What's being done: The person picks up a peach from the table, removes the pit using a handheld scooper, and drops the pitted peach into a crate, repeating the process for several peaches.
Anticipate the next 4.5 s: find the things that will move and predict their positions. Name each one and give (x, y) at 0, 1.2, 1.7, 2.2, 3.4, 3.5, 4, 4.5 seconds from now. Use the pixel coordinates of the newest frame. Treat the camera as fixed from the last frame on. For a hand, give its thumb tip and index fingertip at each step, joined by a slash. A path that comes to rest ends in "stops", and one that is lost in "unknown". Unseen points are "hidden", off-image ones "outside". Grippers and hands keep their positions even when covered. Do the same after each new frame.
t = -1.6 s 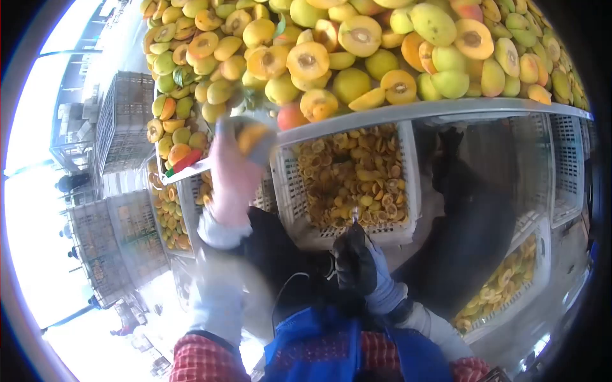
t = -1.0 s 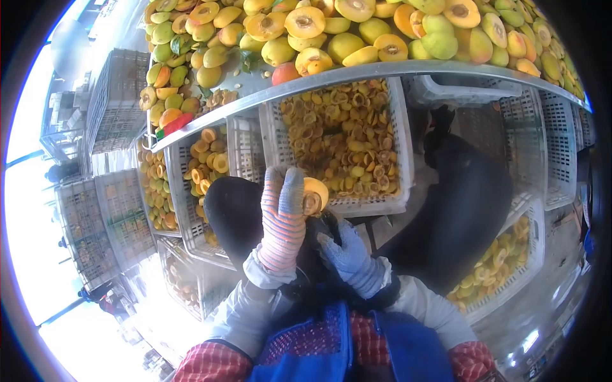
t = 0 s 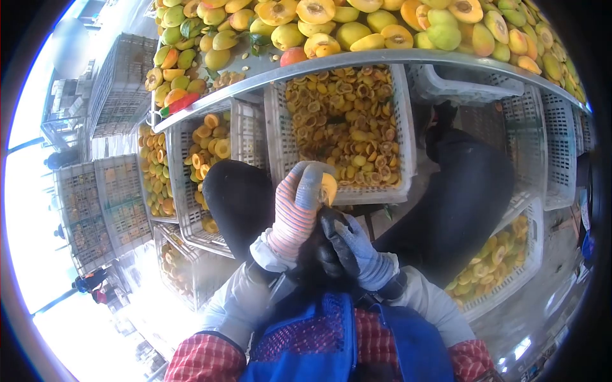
metal pit scooper: (325, 210) (324, 215) (323, 214) (324, 218) (344, 175) (348, 170) (333, 148) (315, 187)
yellow peach half: (320, 189) (317, 192) (324, 201) (323, 198) hidden hidden hidden hidden
yellow peach half: (225, 40) (225, 40) (225, 40) (225, 40) (225, 40) (224, 40) (288, 127) (304, 171)
left hand: (317, 169)/(329, 171) (311, 178)/(319, 170) (315, 181)/(330, 180) (308, 166)/(329, 186) (215, 56)/(198, 56) (226, 54)/(213, 50) (268, 131)/(291, 116) (288, 158)/(305, 147)
right hand: (328, 227)/(315, 215) (324, 224)/(318, 211) (330, 226)/(319, 244) (335, 210)/(333, 242) (349, 179)/(334, 197) (353, 177)/(340, 192) (334, 166)/(316, 172) (313, 208)/(311, 198)

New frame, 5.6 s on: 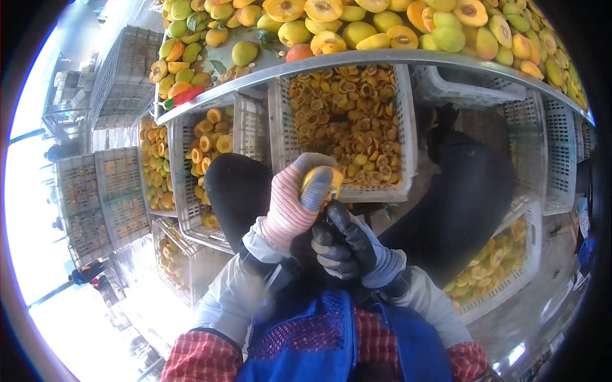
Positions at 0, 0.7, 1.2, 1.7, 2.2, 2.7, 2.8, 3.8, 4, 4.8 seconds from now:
metal pit scooper: (331, 201) (327, 207) (341, 202) (343, 172) (340, 160) (335, 188) (336, 193) (338, 206) (340, 199) (362, 196)
yellow peach half: (322, 184) (323, 191) (294, 183) hidden hidden hidden hidden hidden hidden hidden
yellow-green peach half: (245, 53) (245, 53) (245, 53) (245, 53) (314, 124) (331, 166) (331, 173) (337, 184) (338, 180) (323, 186)
left hand: (330, 173)/(331, 166) (330, 179)/(338, 175) (266, 160)/(295, 163) (237, 71)/(220, 61) (307, 104)/(318, 106) (323, 145)/(338, 149) (322, 151)/(338, 156) (332, 165)/(343, 171) (334, 161)/(348, 167) (297, 160)/(331, 171)
right hand: (341, 208)/(325, 239) (335, 207)/(322, 235) (351, 192)/(337, 225) (350, 179)/(334, 198) (353, 173)/(334, 174) (327, 213)/(330, 185) (327, 216)/(327, 197) (337, 220)/(329, 215) (344, 216)/(332, 221) (370, 193)/(362, 223)

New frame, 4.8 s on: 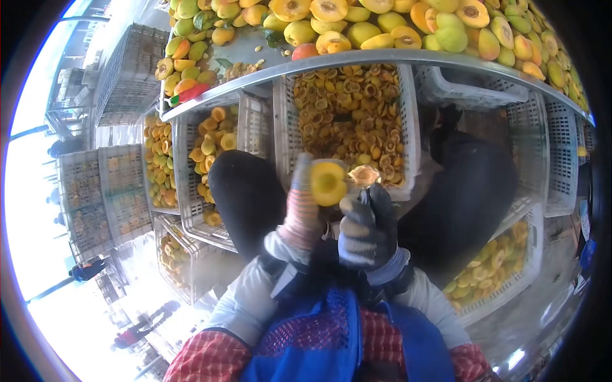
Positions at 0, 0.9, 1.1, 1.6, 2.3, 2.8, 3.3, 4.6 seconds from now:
metal pit scooper: (365, 192) (369, 157) (372, 150) (336, 176) (354, 191) (353, 172) (363, 158) (353, 159)
red-skinned peach half: (305, 53) (276, 55) (269, 47) (336, 155) (346, 176) (221, 147) hidden hidden
left hand: (301, 156)/(335, 167) (285, 56)/(266, 51) (285, 53)/(273, 41) (323, 136)/(332, 134) (338, 152)/(357, 159) (221, 138)/(216, 135) outside (310, 151)/(325, 147)
right hand: (373, 189)/(366, 218) (370, 166)/(351, 183) (373, 161)/(353, 180) (332, 198)/(326, 184) (360, 187)/(360, 220) (358, 177)/(356, 195) (365, 163)/(346, 178) (348, 188)/(341, 173)

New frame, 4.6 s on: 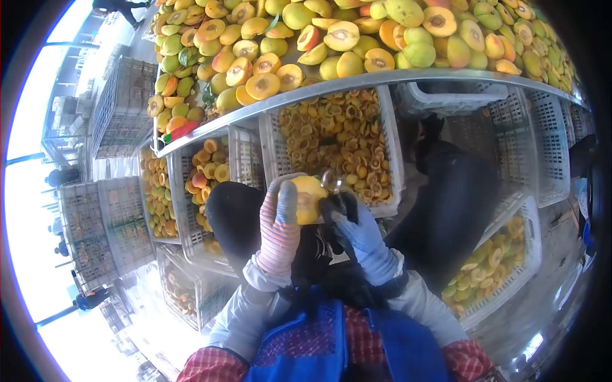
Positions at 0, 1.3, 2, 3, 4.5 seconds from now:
metal pit scooper: (333, 186) (317, 227) (350, 215) (338, 178) (327, 229)
yellow peach half: (306, 200) (314, 211) (313, 210) hidden hidden
orange-yellow peach half: (263, 86) (263, 86) (263, 86) (288, 123) (324, 210)
left hand: (290, 186)/(305, 178) (314, 192)/(322, 195) (286, 191)/(319, 197) (296, 120)/(278, 100) (306, 188)/(329, 195)
right hand: (329, 214)/(323, 199) (323, 235)/(315, 226) (357, 209)/(352, 239) (346, 195)/(327, 197) (340, 217)/(341, 251)

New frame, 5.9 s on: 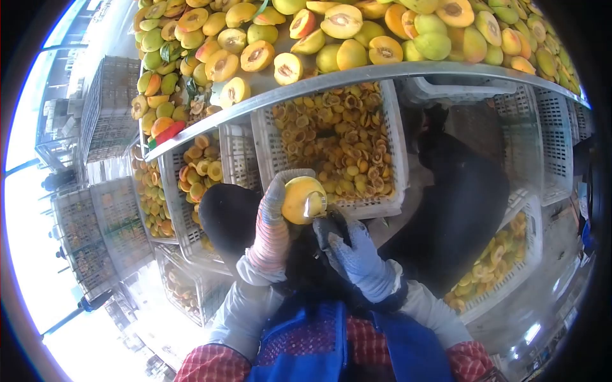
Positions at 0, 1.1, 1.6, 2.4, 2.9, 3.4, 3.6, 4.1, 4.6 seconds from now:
metal pit scooper: (316, 212) (322, 225) (348, 200) (350, 183) (327, 203) (335, 225) (333, 223) (336, 238) (332, 227)
yellow-green peach: (303, 200) (308, 216) (142, 116) (180, 109) stops
orange-yellow peach half: (222, 66) (222, 66) (222, 66) (227, 52) (322, 183) (327, 211) (329, 213) (331, 217) (271, 223)
left hand: (274, 181)/(308, 173) (296, 213)/(306, 197) (145, 110)/(132, 104) (240, 53)/(214, 43) (306, 174)/(311, 166) (322, 205)/(318, 194) (332, 204)/(335, 191) (319, 201)/(339, 197) (243, 213)/(263, 205)
right hand: (325, 236)/(321, 210) (321, 250)/(325, 221) (348, 219)/(339, 208) (350, 201)/(340, 195) (330, 230)/(334, 201) (332, 249)/(330, 230) (340, 246)/(333, 230) (344, 231)/(340, 266) (346, 222)/(337, 254)

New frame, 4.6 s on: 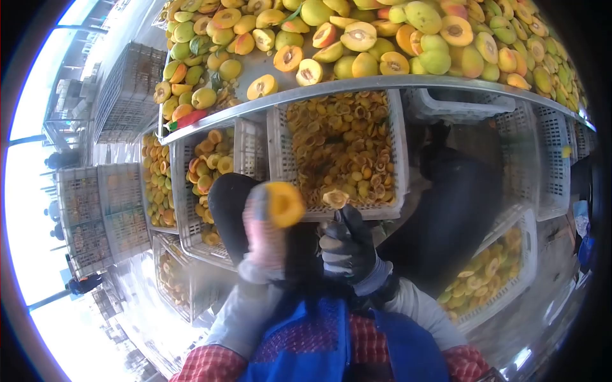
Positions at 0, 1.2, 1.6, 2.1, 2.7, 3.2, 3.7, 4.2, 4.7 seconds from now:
metal pit scooper: (338, 211) (317, 198) (323, 205) (330, 215) (328, 217) (331, 219) (333, 221) (367, 190) (350, 195)
yellow peach half: (262, 87) (310, 178) (315, 190) (324, 199) (323, 201) (324, 202) (325, 202) (310, 196) (318, 209)
left hand: (258, 190)/(276, 187) (309, 163)/(301, 160) (300, 177)/(314, 171) (317, 183)/(326, 184) (311, 188)/(320, 182) (312, 189)/(322, 185) (322, 190)/(327, 190) (300, 183)/(307, 173) (313, 194)/(320, 192)
right hand: (350, 209)/(341, 234) (334, 214)/(319, 202) (319, 230)/(321, 217) (325, 237)/(325, 221) (324, 236)/(325, 218) (325, 239)/(323, 221) (329, 237)/(326, 228) (346, 214)/(345, 197) (329, 228)/(336, 203)

